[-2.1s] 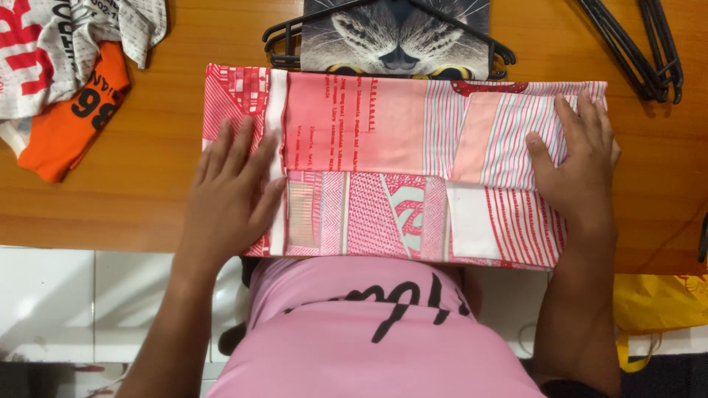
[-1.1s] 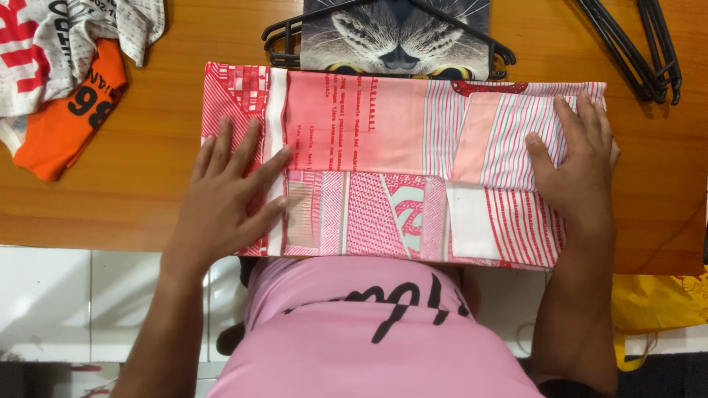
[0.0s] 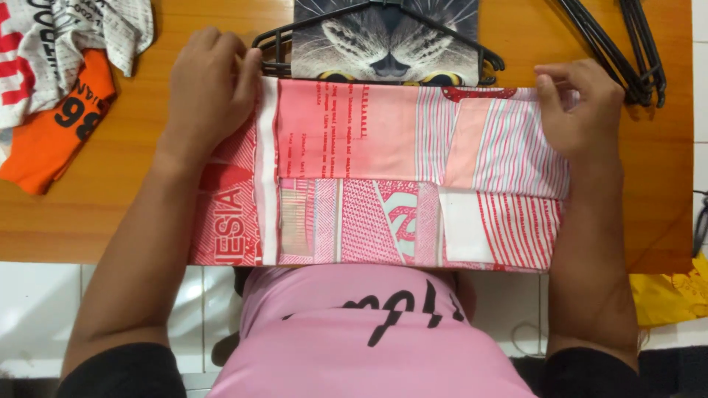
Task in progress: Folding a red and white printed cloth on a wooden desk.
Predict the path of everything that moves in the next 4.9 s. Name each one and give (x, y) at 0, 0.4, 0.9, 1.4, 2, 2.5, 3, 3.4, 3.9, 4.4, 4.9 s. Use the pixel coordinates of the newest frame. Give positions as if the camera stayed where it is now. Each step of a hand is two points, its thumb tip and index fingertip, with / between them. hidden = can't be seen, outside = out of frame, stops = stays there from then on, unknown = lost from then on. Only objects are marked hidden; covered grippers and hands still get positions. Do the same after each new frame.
left hand: (253, 56)/(239, 65) (256, 56)/(244, 76) (245, 51)/(237, 83) (228, 40)/(220, 77) (224, 37)/(217, 74) (225, 40)/(214, 75) (222, 44)/(212, 74) (218, 41)/(210, 74) (221, 43)/(214, 76) stops
right hand: (543, 81)/(543, 73) (523, 111)/(542, 99) (545, 100)/(557, 100) (561, 72)/(572, 96) (579, 66)/(583, 93) (592, 58)/(586, 94) (638, 54)/(603, 91) (649, 53)/(614, 88) (627, 52)/(607, 90) (547, 73)/(547, 100) (534, 78)/(549, 100)

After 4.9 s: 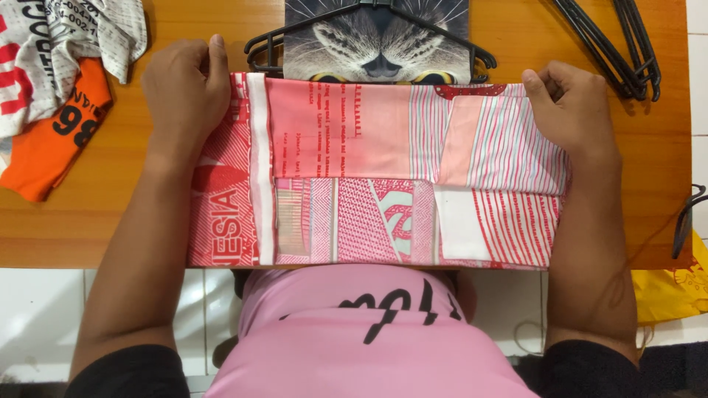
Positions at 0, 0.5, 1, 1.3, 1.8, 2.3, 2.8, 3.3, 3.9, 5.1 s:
red and white printed cloth: (381, 175) (381, 175) (381, 174) (381, 172) (380, 175) (380, 179) (375, 183) (371, 179) (379, 196) (387, 179)
left hand: (215, 41)/(205, 76) (223, 48)/(215, 72) (229, 51)/(216, 77) (229, 50)/(217, 73) (228, 49)/(214, 73) (230, 46)/(217, 67) (227, 49)/(217, 74) (235, 33)/(223, 58) (224, 65)/(207, 83) (262, 53)/(247, 79)
right hand: (528, 76)/(542, 97) (525, 78)/(540, 95) (524, 81)/(537, 94) (523, 80)/(539, 94) (523, 83)/(537, 95) (525, 81)/(536, 98) (524, 88)/(542, 110) (550, 79)/(553, 115) (555, 68)/(560, 104) (521, 79)/(533, 100)

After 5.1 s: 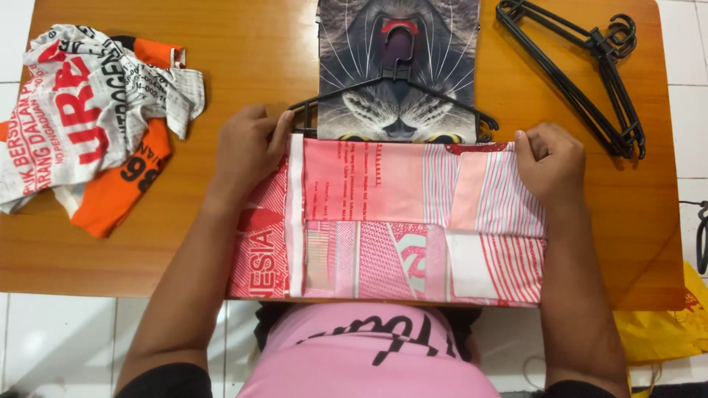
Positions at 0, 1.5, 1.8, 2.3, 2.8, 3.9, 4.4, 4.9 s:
black plastic hanger: hidden hidden (579, 68) (579, 72) (576, 74) (486, 159) (448, 173) (445, 185)
left hand: (290, 116)/(277, 135) (270, 102)/(260, 125) (269, 104)/(258, 127) (270, 106)/(261, 125) (273, 108)/(266, 127) (273, 107)/(264, 127) (273, 108)/(263, 128) (213, 148)/(193, 170)
right hand: (519, 134)/(531, 152) (604, 133)/(636, 104) (595, 139)/(601, 131) (596, 144)/(597, 140) (588, 143)/(593, 149) (536, 152)/(529, 168) (506, 164)/(514, 167) (513, 187)/(527, 197)

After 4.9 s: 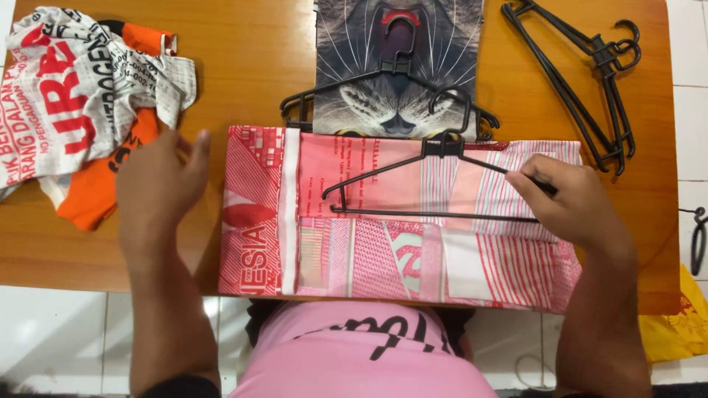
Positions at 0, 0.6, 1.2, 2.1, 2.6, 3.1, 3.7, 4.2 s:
red and white printed cloth: (402, 219) (402, 219) (404, 214) (425, 214) (445, 215) (442, 211) (439, 200) (437, 202)
black plastic hanger: (442, 175) (408, 219) (369, 191) (388, 183) (373, 199) (373, 193) (346, 195) (304, 191)
left hand: (206, 137)/(185, 160) (244, 197)/(226, 204) (255, 211)/(248, 164) (310, 225)/(290, 148) (341, 219)/(334, 146) (364, 198)/(366, 164) (384, 200)/(371, 153) (386, 198)/(372, 153)
right hand: (511, 176)/(525, 186) (442, 257)/(432, 258) (366, 235)/(354, 232) (403, 209)/(399, 191) (414, 201)/(389, 213) (403, 208)/(385, 213) (363, 267)/(349, 215) (324, 327)/(295, 279)

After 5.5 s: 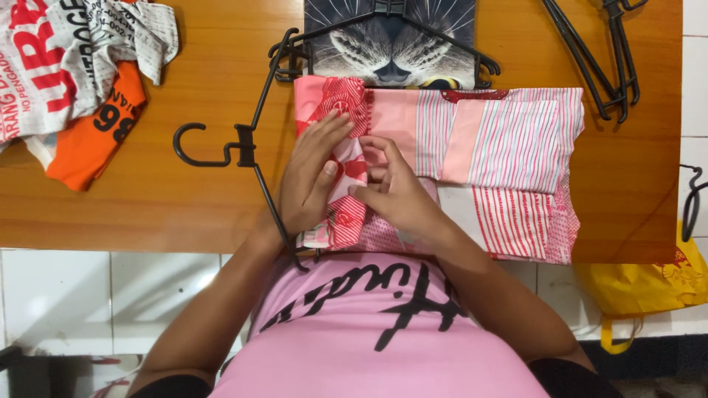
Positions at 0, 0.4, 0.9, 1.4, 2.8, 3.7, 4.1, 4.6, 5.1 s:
red and white printed cloth: (436, 172) (431, 168) (430, 169) (437, 174) (420, 172) (395, 168) (405, 165) (427, 168) (431, 170)
left hand: (336, 163)/(351, 123) (266, 167)/(249, 122) (117, 94)/(98, 62) (357, 101)/(368, 89) (333, 85)/(339, 74) (310, 72)/(311, 66) (350, 45)/(353, 36) (448, 39)/(451, 28) (475, 108)/(480, 91)
right hand: (350, 189)/(357, 142) (342, 192)/(347, 145) (340, 193)/(354, 141) (345, 199)/(344, 172) (311, 206)/(292, 202) (312, 202)/(290, 192) (342, 211)/(316, 196) (426, 213)/(398, 194) (452, 205)/(432, 192)

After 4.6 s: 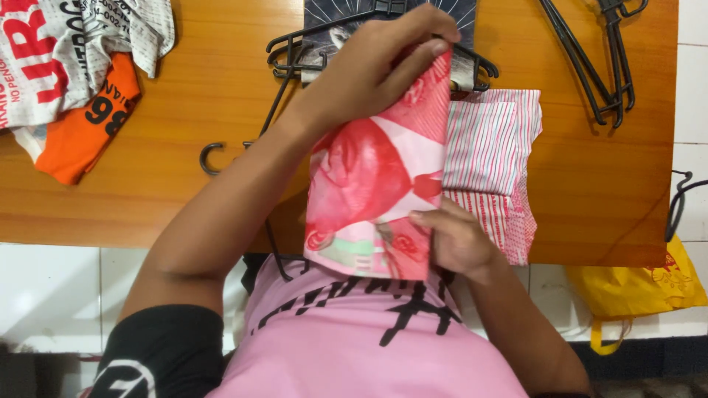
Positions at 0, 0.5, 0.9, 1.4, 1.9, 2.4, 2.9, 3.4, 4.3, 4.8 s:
red and white printed cloth: (420, 172) (426, 175) (420, 175) (387, 171) (350, 170) (346, 169) (356, 168) (361, 170) (346, 178) (346, 179)
left hand: (442, 47)/(446, 37) (469, 114)/(474, 98) (440, 126)/(452, 106) (400, 123)/(410, 102) (360, 114)/(368, 94) (358, 112)/(364, 93) (364, 84)/(380, 46) (407, 70)/(427, 46) (407, 119)/(421, 93) (419, 94)/(427, 72)
right hand: (419, 217)/(392, 198) (445, 210)/(426, 196) (427, 207)/(411, 198) (389, 203)/(373, 199) (343, 199)/(327, 194) (354, 200)/(335, 190) (365, 203)/(343, 194) (411, 206)/(388, 198) (407, 214)/(395, 218) (421, 220)/(402, 214)

